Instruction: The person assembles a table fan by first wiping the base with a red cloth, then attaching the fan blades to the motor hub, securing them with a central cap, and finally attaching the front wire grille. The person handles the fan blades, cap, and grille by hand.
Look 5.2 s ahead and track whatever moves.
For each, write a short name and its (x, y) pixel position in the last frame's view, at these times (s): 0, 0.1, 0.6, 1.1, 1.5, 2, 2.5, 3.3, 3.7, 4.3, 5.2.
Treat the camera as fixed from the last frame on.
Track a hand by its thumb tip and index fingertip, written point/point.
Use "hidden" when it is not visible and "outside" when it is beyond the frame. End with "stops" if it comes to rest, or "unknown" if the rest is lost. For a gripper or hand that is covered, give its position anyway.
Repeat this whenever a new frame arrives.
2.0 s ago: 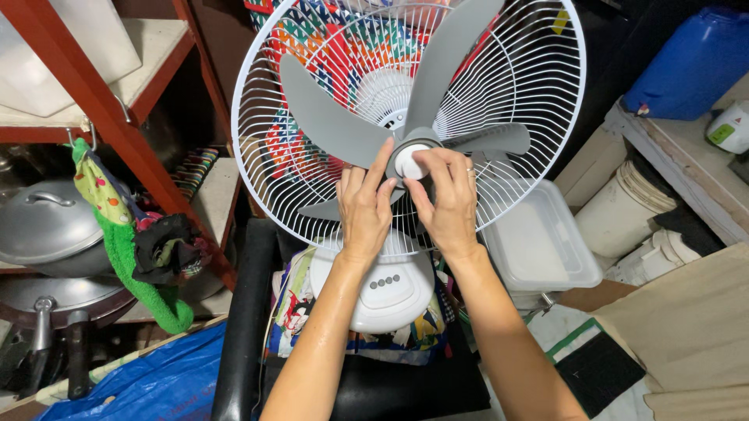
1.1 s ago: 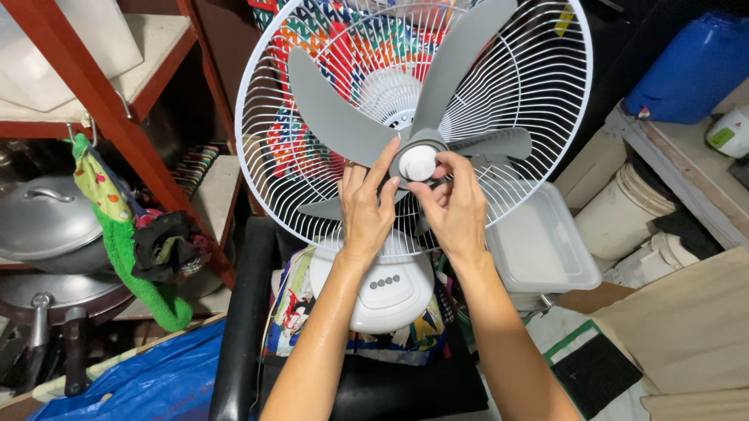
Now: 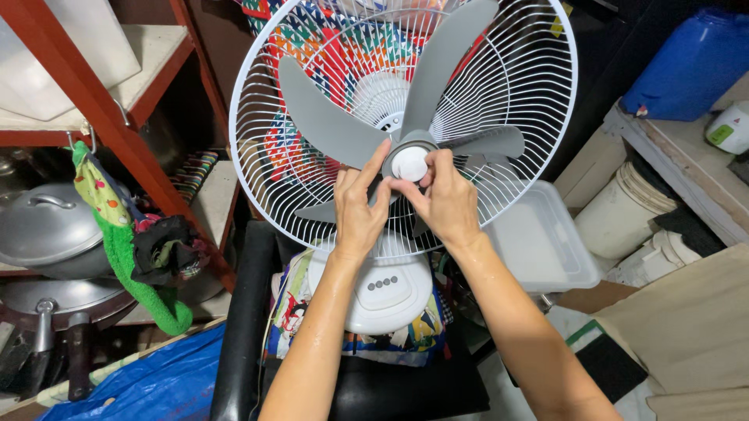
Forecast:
grey five-blade fan propeller: (410, 156) (409, 155) (409, 155) (411, 156) (412, 157) (415, 156) (430, 158) (441, 176) stops
left hand: (388, 181)/(387, 142) (389, 179)/(386, 141) (388, 181)/(387, 142) (389, 183)/(388, 141) (392, 182)/(391, 141) (390, 183)/(384, 142) (391, 186)/(384, 145) (359, 316)/(342, 297) outside outside unknown
right hand: (394, 183)/(429, 164) (395, 178)/(423, 166) (402, 182)/(414, 169) (392, 175)/(420, 165) (400, 180)/(411, 170) (401, 184)/(414, 163) (409, 185)/(411, 163) (360, 301)/(349, 289) outside outside unknown

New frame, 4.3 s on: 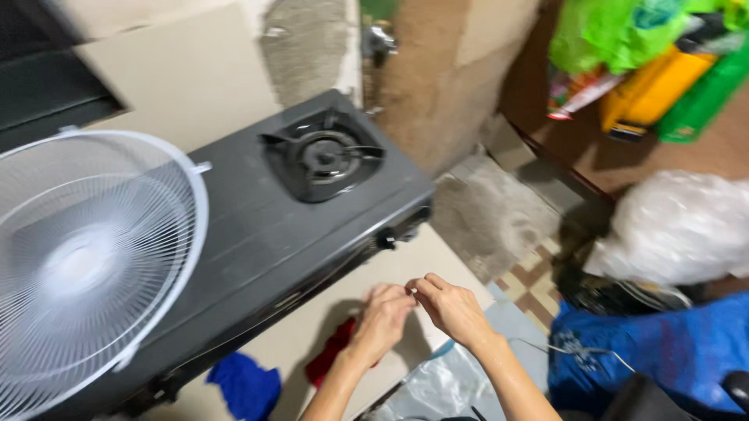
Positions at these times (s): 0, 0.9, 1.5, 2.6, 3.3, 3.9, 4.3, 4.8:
white front wire grille: (76, 267) (90, 243) (51, 255) (557, 192) outside outside outside outside
left hand: (406, 304)/(413, 301) (23, 362)/(7, 370) (90, 392)/(21, 375) (435, 221)/(433, 187) (612, 217)/(603, 205) (604, 247)/(621, 268) (643, 252)/(651, 267) (739, 240)/outside
right hand: (417, 297)/(413, 288) (235, 239)/(256, 214) (214, 280)/(227, 225) (621, 327)/(620, 320) outside outside outside outside

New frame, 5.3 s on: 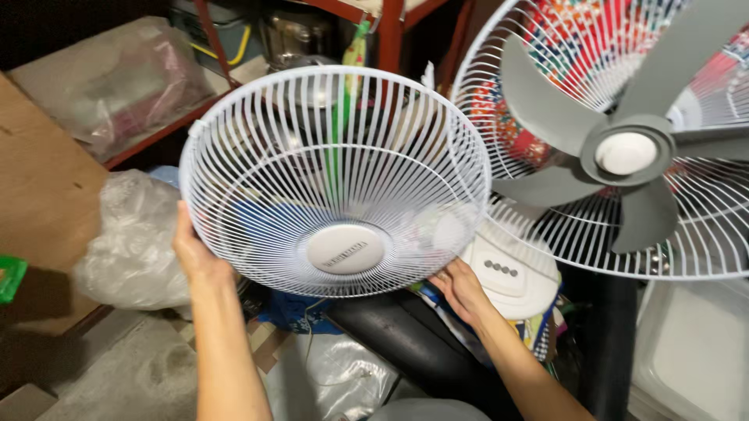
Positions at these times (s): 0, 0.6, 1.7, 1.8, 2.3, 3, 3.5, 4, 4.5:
white front wire grille: (337, 193) (338, 175) (451, 139) (460, 144) (421, 207) (373, 262) (411, 279) (414, 298) (416, 294)
left hand: (181, 205)/(206, 190) (176, 192)/(198, 178) (267, 62)/(287, 69) (284, 63)/(303, 71) (326, 89)/(328, 107) (395, 201)/(393, 187) (373, 183)/(370, 186) (410, 230)/(395, 235) (426, 238)/(413, 240)
right hand: (445, 256)/(432, 248) (460, 246)/(443, 239) (636, 230)/(621, 209) (647, 229)/(610, 233) (621, 285)/(582, 270) (496, 286)/(484, 304) (545, 329)/(531, 347) (536, 345)/(520, 344) (460, 253)/(459, 259)

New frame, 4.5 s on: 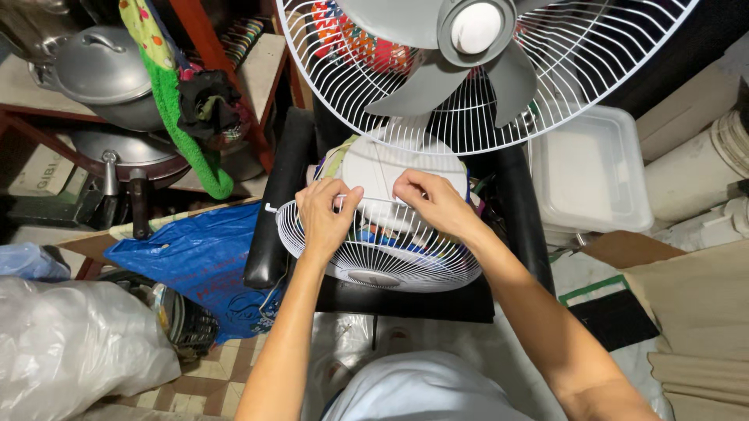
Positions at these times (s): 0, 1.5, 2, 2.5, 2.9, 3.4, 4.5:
white front wire grille: (378, 246) (376, 247) (378, 248) (375, 248) (374, 251) (398, 270) (437, 147)
left hand: (361, 189)/(348, 198) (356, 183)/(353, 196) (364, 187)/(362, 192) (366, 188)/(365, 191) (389, 204)/(384, 205) (381, 216)/(371, 224) (238, 137)/(269, 129)
right hand: (399, 189)/(399, 194) (412, 122)/(436, 162) (426, 158)/(421, 171) (439, 173)/(423, 184) (434, 219)/(431, 225) (440, 219)/(440, 228) (610, 192)/(584, 162)

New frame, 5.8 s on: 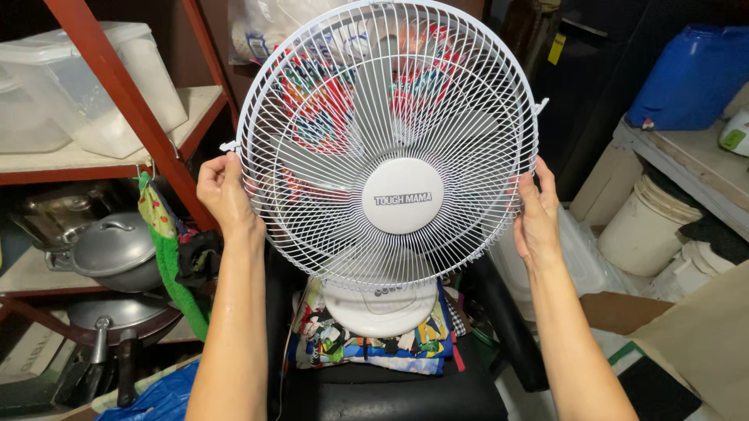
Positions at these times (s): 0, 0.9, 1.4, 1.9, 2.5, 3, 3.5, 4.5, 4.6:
left hand: (233, 155)/(233, 160) (239, 160)/(242, 166) (244, 169)/(252, 166) (255, 185)/(251, 166) (257, 187)/(251, 174) (258, 195)/(258, 185) (356, 277)/(357, 276) (359, 273)/(358, 265) (360, 272)/(359, 264)
right hand: (526, 175)/(528, 156) (514, 181)/(518, 161) (513, 182)/(522, 163) (507, 188)/(527, 166) (503, 187)/(521, 166) (500, 186)/(517, 166) (498, 185)/(515, 164) (501, 212)/(495, 209) (482, 241)/(478, 233)

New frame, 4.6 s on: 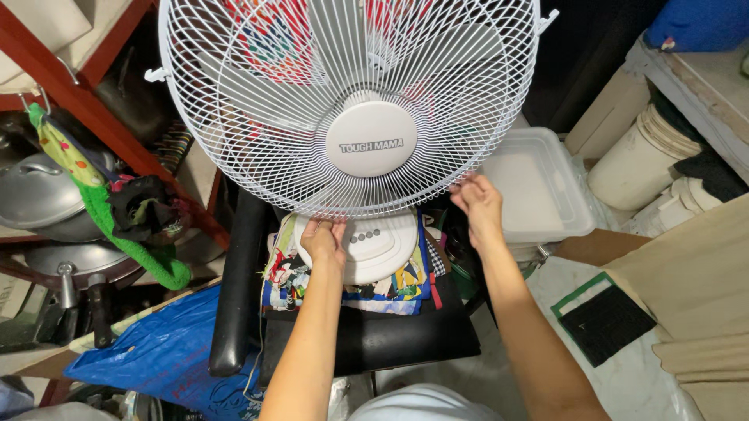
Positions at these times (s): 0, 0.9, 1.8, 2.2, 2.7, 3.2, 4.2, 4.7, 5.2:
white front wire grille: (357, 84) (352, 85) (358, 82) (361, 80) (372, 74) (379, 76) (379, 76) (370, 78) (366, 73)
left hand: (331, 217)/(329, 208) (335, 220)/(321, 204) (336, 223)/(318, 206) (335, 224)/(322, 208) (332, 221)/(326, 210) (272, 210)/(298, 219) (176, 144)/(194, 139) (162, 93)/(152, 73) (139, 97)/(84, 75)
right hand: (464, 186)/(461, 177) (455, 180)/(441, 186) (452, 184)/(441, 185) (469, 194)/(446, 192) (373, 223)/(372, 213) stops

